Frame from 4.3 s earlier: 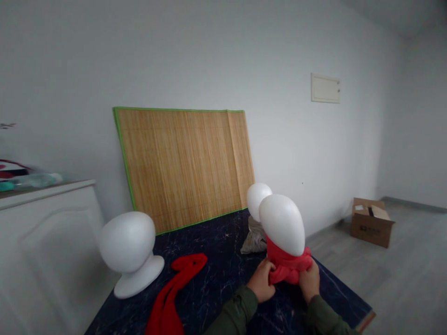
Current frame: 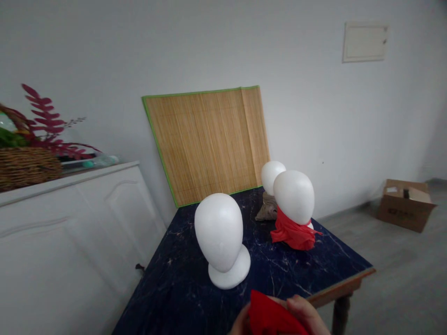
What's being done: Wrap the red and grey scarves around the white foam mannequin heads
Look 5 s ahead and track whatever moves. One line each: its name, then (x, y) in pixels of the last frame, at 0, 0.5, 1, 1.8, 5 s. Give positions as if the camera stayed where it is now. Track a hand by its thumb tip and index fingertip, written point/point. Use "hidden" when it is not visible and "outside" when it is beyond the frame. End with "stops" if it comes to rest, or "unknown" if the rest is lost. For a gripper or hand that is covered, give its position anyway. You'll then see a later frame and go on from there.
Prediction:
bright red knit scarf: (271, 318) outside (222, 264) (220, 264) (234, 295)
right hand: (288, 298)/(268, 314) (298, 332)/(269, 310) (281, 280)/(275, 279) (300, 293)/(306, 308) (245, 292)/(240, 294)

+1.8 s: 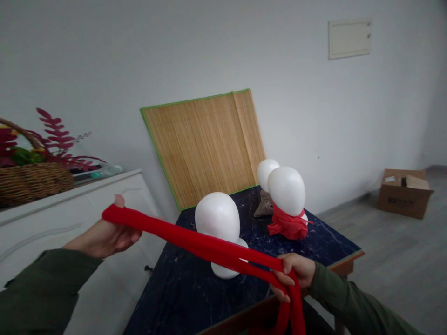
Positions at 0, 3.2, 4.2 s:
bright red knit scarf: (217, 250) (234, 281) (229, 273)
right hand: (287, 271)/(293, 283) (243, 278)/(239, 280) (262, 247)/(262, 249)

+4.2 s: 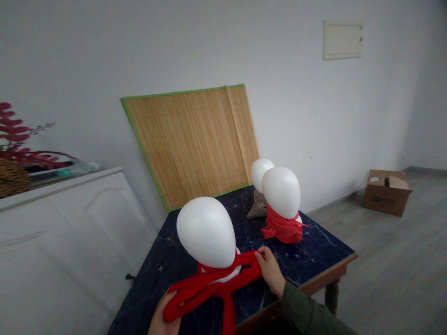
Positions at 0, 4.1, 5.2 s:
white foam mannequin head: (207, 235) (207, 235) (235, 216)
bright red knit scarf: (220, 284) (311, 280) (236, 269)
left hand: (181, 296)/(176, 287) (267, 281)/(268, 273) (222, 251)/(217, 235)
right hand: (256, 253)/(256, 255) (374, 267)/(363, 257) (245, 235)/(241, 232)

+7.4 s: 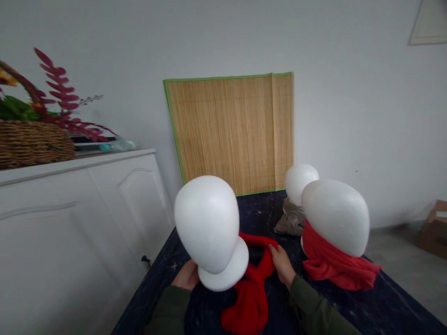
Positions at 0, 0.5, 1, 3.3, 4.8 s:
white foam mannequin head: (335, 221) (335, 221) (335, 221) (335, 221) (320, 224)
white foam mannequin head: (209, 230) (187, 227) hidden (187, 211) (187, 211)
bright red knit scarf: (251, 287) (246, 277) (226, 241) (227, 242) (228, 245)
coral red scarf: (335, 265) (335, 265) (335, 265) (335, 265) (327, 273)
left hand: (206, 252)/(210, 247) (176, 244)/(183, 247) unknown
right hand: (268, 244)/(265, 245) (247, 288)/(254, 257) (230, 239)/(232, 223) (241, 217)/(237, 213) (348, 259)/(344, 259)

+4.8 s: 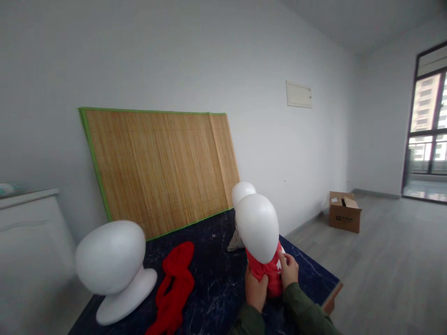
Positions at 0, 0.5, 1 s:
white foam mannequin head: (258, 231) (235, 251) (239, 254)
coral red scarf: (267, 272) (232, 316) (200, 308)
right hand: (280, 253)/(280, 255) (255, 269)/(253, 260) (252, 275)/(250, 270)

